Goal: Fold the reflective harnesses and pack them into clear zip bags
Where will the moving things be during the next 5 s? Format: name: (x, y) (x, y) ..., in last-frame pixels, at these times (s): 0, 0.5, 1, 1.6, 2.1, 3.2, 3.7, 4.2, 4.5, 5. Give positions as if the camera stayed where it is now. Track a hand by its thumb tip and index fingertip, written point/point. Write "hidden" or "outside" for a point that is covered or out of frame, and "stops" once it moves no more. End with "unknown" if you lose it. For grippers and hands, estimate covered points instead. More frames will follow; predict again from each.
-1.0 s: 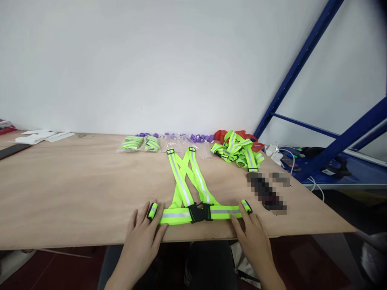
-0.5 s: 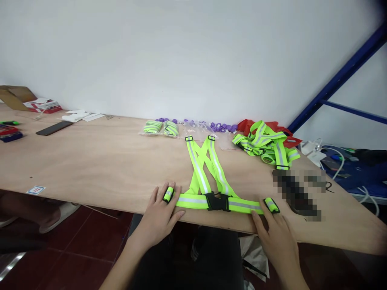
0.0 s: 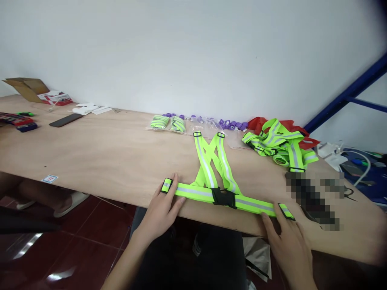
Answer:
left hand: (183, 197)/(178, 173) (180, 194)/(178, 172) (171, 197)/(175, 181) (168, 199)/(171, 185) (162, 198)/(168, 185) (230, 230)/(237, 203) (229, 231)/(236, 203) (241, 234)/(239, 205) (239, 233)/(246, 205) (247, 235)/(248, 208)
right hand: (265, 216)/(273, 202) (265, 219)/(262, 204) (277, 219)/(275, 206) (274, 213)/(273, 204) (280, 213)/(277, 203) (286, 210)/(296, 201) (257, 193)/(254, 192) (288, 190)/(292, 182) (282, 194)/(289, 187) (266, 192)/(262, 191)

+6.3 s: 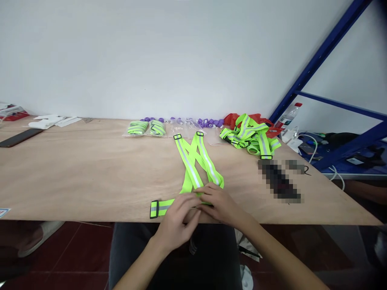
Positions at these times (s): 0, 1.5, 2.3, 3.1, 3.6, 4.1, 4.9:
left hand: (199, 213)/(206, 206) (197, 207)/(200, 204) (193, 208)/(200, 194) (160, 216)/(163, 195) (156, 218)/(167, 205) (155, 215)/(164, 208) (166, 202)/(168, 198)
right hand: (198, 204)/(194, 204) (230, 199)/(218, 192) (208, 212)/(192, 203) (206, 211)/(192, 205) stops

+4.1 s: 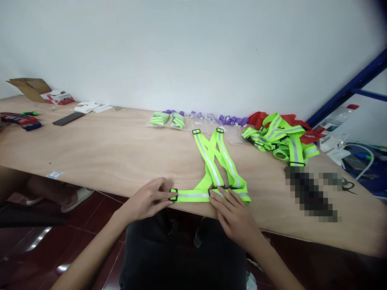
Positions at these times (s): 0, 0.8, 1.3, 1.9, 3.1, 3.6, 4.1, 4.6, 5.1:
neon green reflective harness: (217, 170) (218, 172) (220, 171) (220, 173) (225, 170) (224, 167) (223, 165) (225, 166) (221, 167)
left hand: (171, 201)/(180, 196) (182, 191)/(185, 187) (187, 188)/(186, 178) (195, 200)/(197, 180) (212, 188)/(208, 169) (262, 207)/(256, 194) (252, 213)/(251, 195) (255, 212)/(249, 198) (250, 210)/(246, 198)
right hand: (220, 207)/(207, 199) (220, 207)/(208, 200) (218, 208)/(208, 200) (215, 209)/(206, 199) (210, 218)/(208, 201) (214, 220)/(212, 207) (214, 222)/(210, 210) (222, 230)/(212, 217) (263, 223)/(256, 214)

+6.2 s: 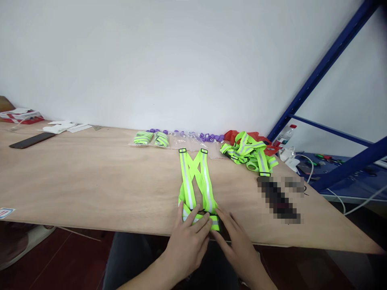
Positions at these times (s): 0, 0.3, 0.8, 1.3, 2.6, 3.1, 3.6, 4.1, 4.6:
left hand: (208, 234)/(216, 222) (207, 237)/(217, 223) (198, 236)/(210, 224) (196, 238)/(211, 225) (190, 237)/(211, 231) (197, 228)/(201, 226) (196, 209)/(201, 208) (197, 199)/(200, 199) (197, 201)/(199, 193)
right hand: (215, 229)/(213, 209) (215, 226)/(212, 208) (212, 230)/(203, 213) (212, 229)/(203, 215) (215, 237)/(205, 225) (215, 229)/(209, 219) (212, 212)/(207, 210) (211, 201)/(208, 201) (210, 204)/(205, 191)

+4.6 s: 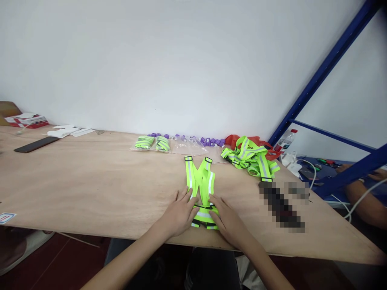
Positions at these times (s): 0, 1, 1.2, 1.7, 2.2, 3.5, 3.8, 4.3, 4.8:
left hand: (197, 208)/(200, 199) (198, 206)/(198, 194) (199, 204)/(197, 194) (200, 204)/(197, 195) (200, 201)/(195, 199) (191, 237)/(200, 226) (190, 231)/(202, 225) (190, 232)/(200, 225) (194, 229)/(201, 223)
right hand: (211, 210)/(206, 197) (204, 230)/(197, 205) (205, 231)/(198, 206) (204, 232)/(198, 208) (204, 238)/(197, 211) (203, 241)/(197, 211) (206, 238)/(196, 217) (212, 238)/(204, 219) (221, 234)/(208, 218)

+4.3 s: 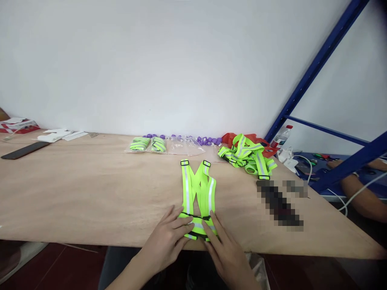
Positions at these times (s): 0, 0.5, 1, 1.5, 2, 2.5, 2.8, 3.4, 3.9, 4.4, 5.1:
neon green reflective harness: (198, 204) (199, 202) (199, 194) (198, 192) (198, 192) (198, 191) (197, 191) (197, 190) (196, 189) (194, 186) (187, 184)
left hand: (187, 236)/(198, 228) (191, 233)/(198, 226) (193, 207)/(194, 215) (193, 191)/(189, 200) (192, 190)/(191, 194) (192, 190)/(191, 195) (191, 190)/(194, 185) (193, 189)/(196, 182) (192, 189)/(196, 182) (191, 184)/(195, 178) (190, 176)/(195, 175)
right hand: (210, 240)/(201, 222) (219, 236)/(206, 220) (214, 212)/(206, 210) (210, 195)/(205, 196) (211, 195)/(205, 190) (211, 194)/(206, 181) (210, 193)/(204, 180) (204, 198)/(201, 185) (198, 214)/(195, 190) (195, 209)/(191, 181) (186, 209)/(181, 180)

